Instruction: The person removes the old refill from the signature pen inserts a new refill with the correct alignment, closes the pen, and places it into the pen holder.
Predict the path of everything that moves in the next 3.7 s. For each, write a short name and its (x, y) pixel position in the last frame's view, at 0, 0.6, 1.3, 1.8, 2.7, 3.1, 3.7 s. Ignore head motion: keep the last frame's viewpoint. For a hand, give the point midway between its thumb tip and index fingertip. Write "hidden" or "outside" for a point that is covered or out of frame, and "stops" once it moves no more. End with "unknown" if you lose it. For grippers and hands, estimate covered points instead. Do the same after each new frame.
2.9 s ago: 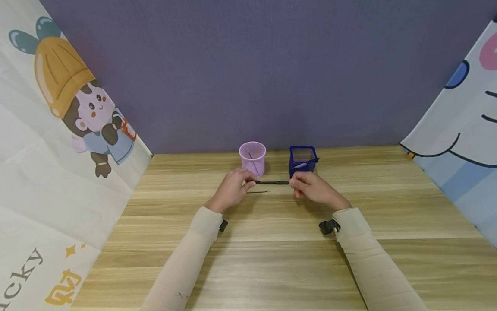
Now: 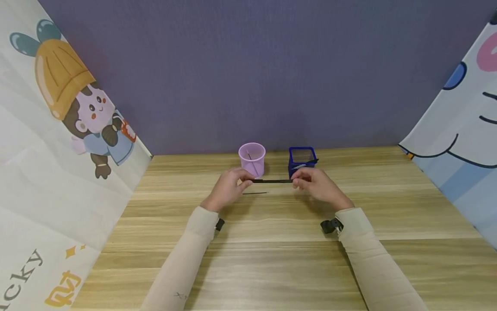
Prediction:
black pen barrel: (264, 181) (269, 188) (278, 173) (290, 158) (303, 161) (300, 166) (299, 166)
black pen tip section with refill: (283, 181) (289, 181) (298, 169) (310, 157) (320, 156) (314, 160) (313, 160)
left hand: (255, 182) (247, 177) (241, 175) (239, 174) (239, 175) (241, 175) (243, 178)
right hand: (296, 181) (301, 177) (312, 165) (328, 154) (335, 150) (325, 156) (324, 154)

